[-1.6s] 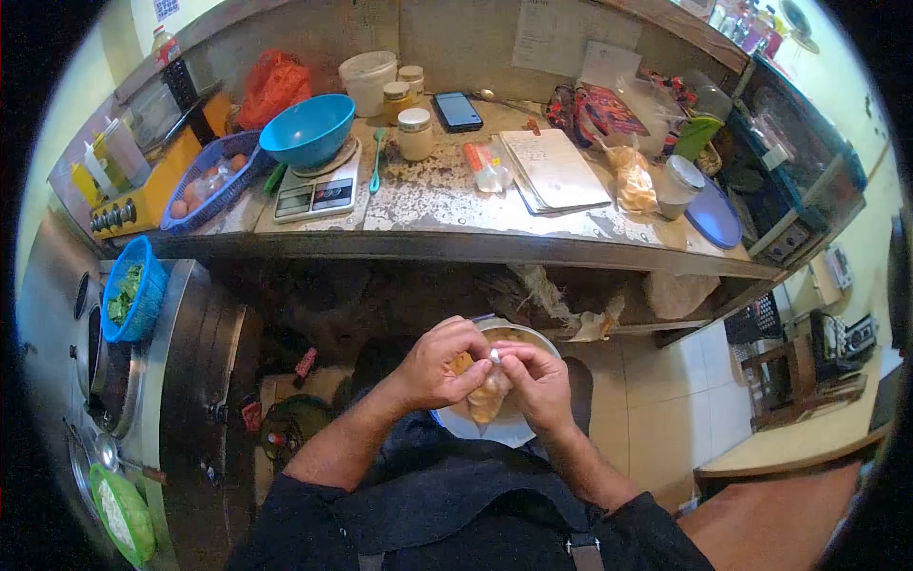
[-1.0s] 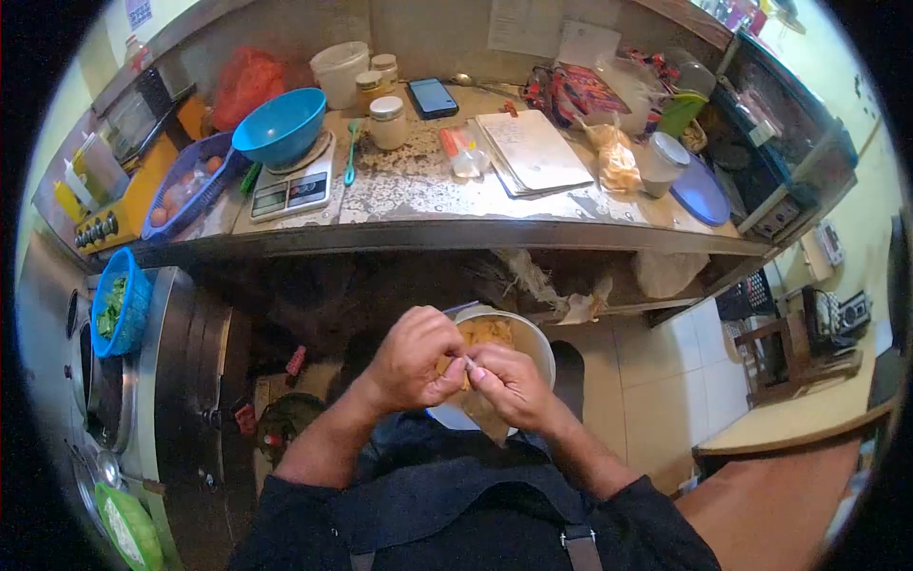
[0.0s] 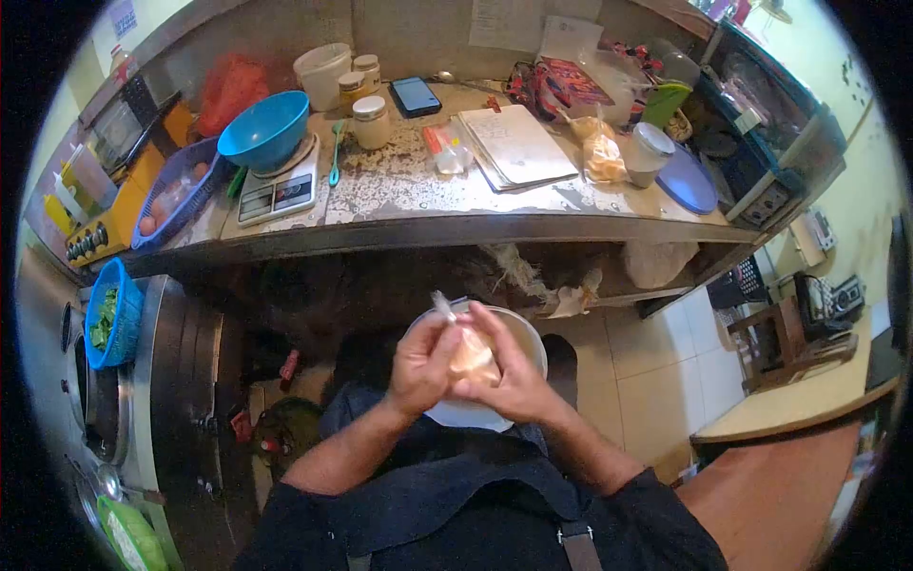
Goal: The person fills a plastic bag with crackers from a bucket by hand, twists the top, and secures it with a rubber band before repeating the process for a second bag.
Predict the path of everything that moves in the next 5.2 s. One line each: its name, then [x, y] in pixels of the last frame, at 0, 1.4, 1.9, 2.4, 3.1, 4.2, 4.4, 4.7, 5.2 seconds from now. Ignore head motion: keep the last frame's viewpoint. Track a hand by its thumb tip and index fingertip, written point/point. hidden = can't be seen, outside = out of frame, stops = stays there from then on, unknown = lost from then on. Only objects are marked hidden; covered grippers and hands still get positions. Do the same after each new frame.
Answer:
knotted clear bag of crackers: [471, 355] [603, 161] stops
clear plastic bag: hidden hidden hidden [450, 178] [531, 269] [480, 399] [471, 403] [464, 380] [462, 382]
left hand: [456, 332]/[465, 320] [447, 161]/[443, 143] [443, 162]/[439, 152] [436, 156]/[432, 151] [441, 159]/[434, 146] [469, 417]/[469, 410] [454, 380]/[447, 369] [481, 409]/[473, 397] [475, 410]/[472, 405]
right hand: [458, 383]/[475, 308] [456, 160]/[462, 154] [452, 166]/[457, 160] [445, 169]/[449, 162] [571, 291]/[576, 283] [496, 421]/[499, 410] [499, 407]/[506, 406] [475, 398]/[473, 368] [477, 414]/[465, 379]

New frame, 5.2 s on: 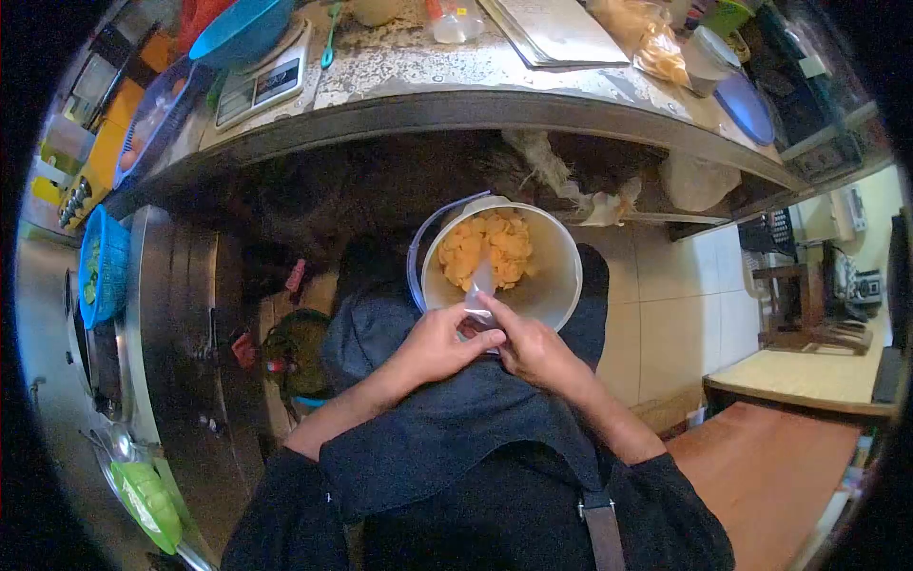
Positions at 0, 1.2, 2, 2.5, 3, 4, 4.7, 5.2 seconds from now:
clear plastic bag: [481, 297] [496, 323] [492, 308] [481, 300] [485, 314] [479, 296] [477, 300] [494, 277]
left hand: [495, 333]/[492, 325] [473, 342]/[475, 335] [463, 303]/[465, 292] [478, 314]/[469, 294] [466, 323]/[472, 296] [470, 314]/[466, 306] [467, 298]/[461, 300] [496, 282]/[488, 270]
right hand: [497, 338]/[485, 294] [472, 216]/[480, 210] [528, 352]/[543, 341] [471, 332]/[483, 323] [505, 325]/[516, 324] [473, 282]/[478, 257] [514, 271]/[511, 255] [523, 280]/[536, 270]

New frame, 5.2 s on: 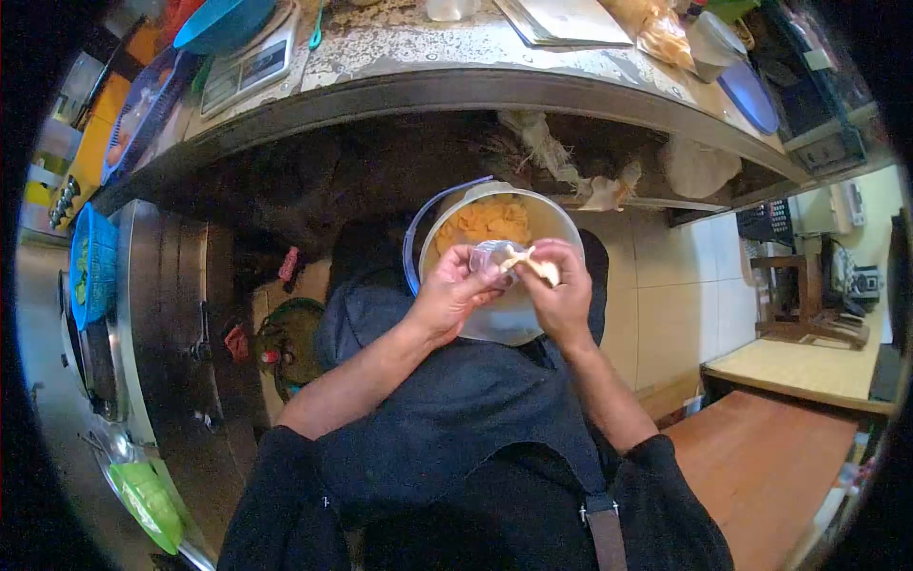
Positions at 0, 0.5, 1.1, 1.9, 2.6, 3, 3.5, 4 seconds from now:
clear plastic bag: [492, 264] [486, 274] [488, 275] [480, 304] [470, 309] [474, 291] [493, 274] [470, 289]
handful of pale orange crackers: [532, 266] [519, 273] [509, 273] hidden hidden hidden hidden hidden
left hand: [494, 269]/[485, 256] [478, 266]/[473, 259] [478, 263]/[480, 261] [477, 303]/[468, 287] [453, 289]/[450, 287] [459, 276]/[460, 267] [477, 269]/[480, 260] [472, 289]/[461, 270]
right hand: [523, 267]/[536, 257] [513, 276]/[517, 263] [498, 282]/[500, 266] [516, 253]/[513, 237] [473, 288]/[476, 283] [520, 260]/[517, 228] [509, 284]/[497, 227] [502, 248]/[499, 222]

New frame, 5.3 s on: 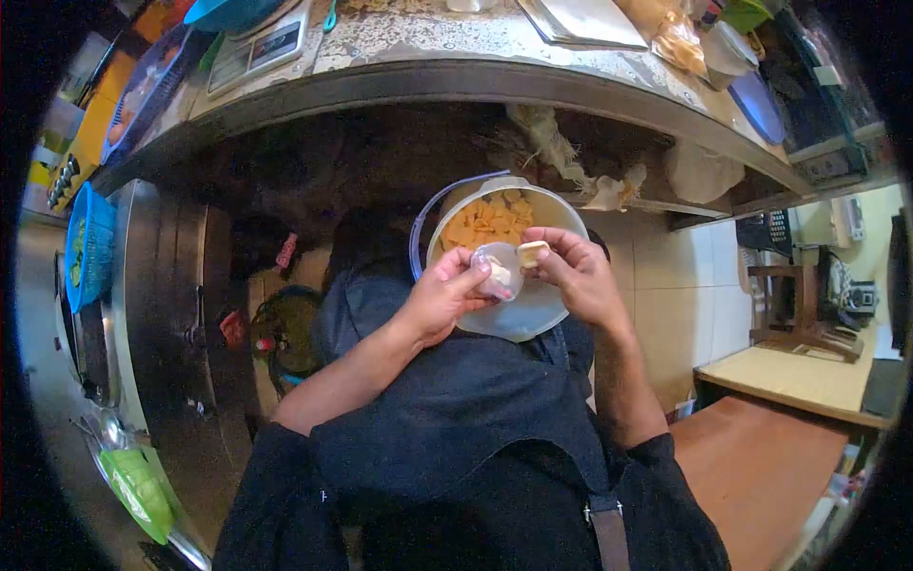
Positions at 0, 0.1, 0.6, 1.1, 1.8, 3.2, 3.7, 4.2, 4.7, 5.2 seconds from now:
clear plastic bag: [496, 271] [493, 273] [469, 305] [465, 304] [467, 302] [504, 258] [498, 263] [473, 296] [461, 304] [481, 280]
left hand: [484, 265]/[490, 262] [479, 264]/[487, 260] [455, 300]/[453, 296] [451, 301]/[451, 295] [450, 285]/[451, 285] [489, 247]/[488, 243] [487, 252]/[486, 250] [468, 292]/[464, 278] [457, 293]/[453, 287] [474, 268]/[473, 264]
right hand: [538, 252]/[529, 236] [528, 266]/[520, 243] [495, 222]/[496, 218] [490, 218]/[499, 217] [513, 228]/[506, 219] [547, 236]/[532, 238] [535, 266]/[513, 224] [514, 250]/[513, 229] [468, 280]/[475, 269] [540, 258]/[535, 246]

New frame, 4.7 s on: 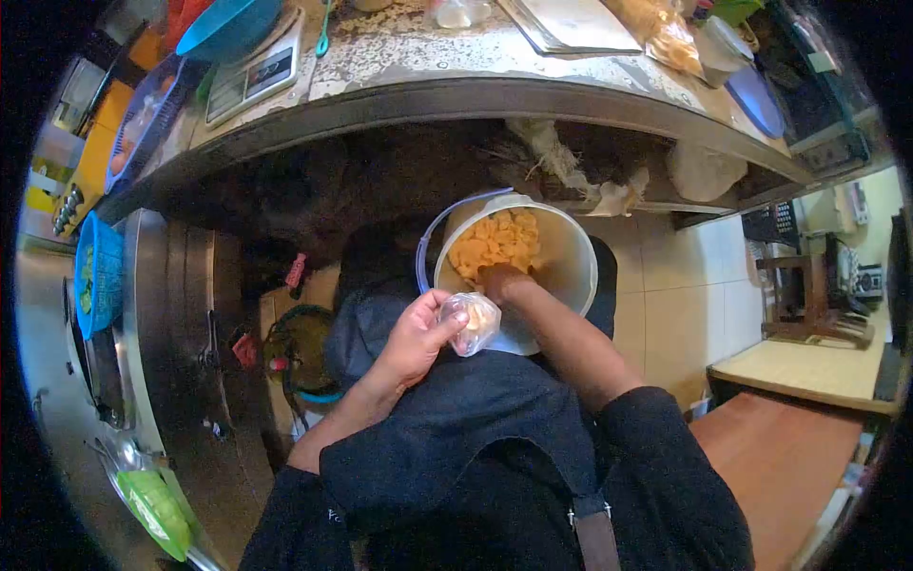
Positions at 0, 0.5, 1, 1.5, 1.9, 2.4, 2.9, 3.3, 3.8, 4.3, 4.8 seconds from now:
clear plastic bag: [469, 323] [488, 297] [502, 284] [499, 288] [494, 287] [470, 319] [470, 318] [465, 315] [461, 289] [497, 295] [493, 278]
handful of pale orange crackers: hidden [540, 261] [520, 288] [531, 284] hidden hidden hidden hidden hidden hidden hidden
single flower-shaped cracker: hidden hidden hidden hidden hidden hidden hidden [519, 251] [650, 524] hidden hidden
left hand: [464, 313]/[460, 306] [481, 287]/[480, 282] [492, 273]/[492, 267] [488, 276]/[488, 270] [482, 277]/[484, 270] [457, 309]/[457, 304] [456, 310]/[455, 307] [454, 307]/[452, 301] [452, 270]/[446, 264] [490, 266]/[490, 257] [487, 250]/[496, 215]
right hand: [476, 295]/[483, 283] [545, 274]/[540, 262] [538, 304]/[528, 295] [531, 305]/[516, 260] [518, 299]/[509, 239] [492, 218]/[494, 209] [499, 223]/[500, 214] [527, 257]/[528, 252] [684, 511]/[702, 497] outside [519, 316]/[504, 291]

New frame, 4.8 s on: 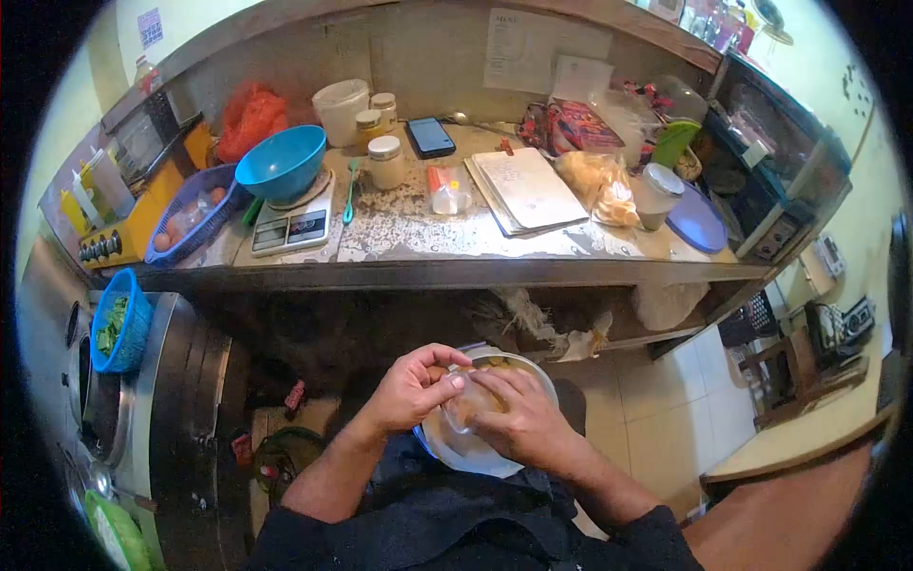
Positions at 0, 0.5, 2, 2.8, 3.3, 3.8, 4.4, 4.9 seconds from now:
clear plastic bag: [464, 404] [463, 409] [454, 442] [446, 435] [438, 396] [444, 450] [433, 451] [460, 403]
left hand: [460, 385]/[466, 361] [475, 437]/[486, 402] [464, 461]/[463, 440] [459, 418]/[468, 407] [434, 346]/[462, 354] [472, 429]/[476, 442] [462, 429]/[479, 432] [419, 368]/[429, 385]
right hand: [483, 431]/[470, 412] [468, 422]/[464, 409] [469, 457]/[462, 433] [472, 414]/[480, 396] [496, 393]/[513, 338] [460, 381]/[464, 377] [471, 419]/[463, 395] [502, 400]/[498, 384]

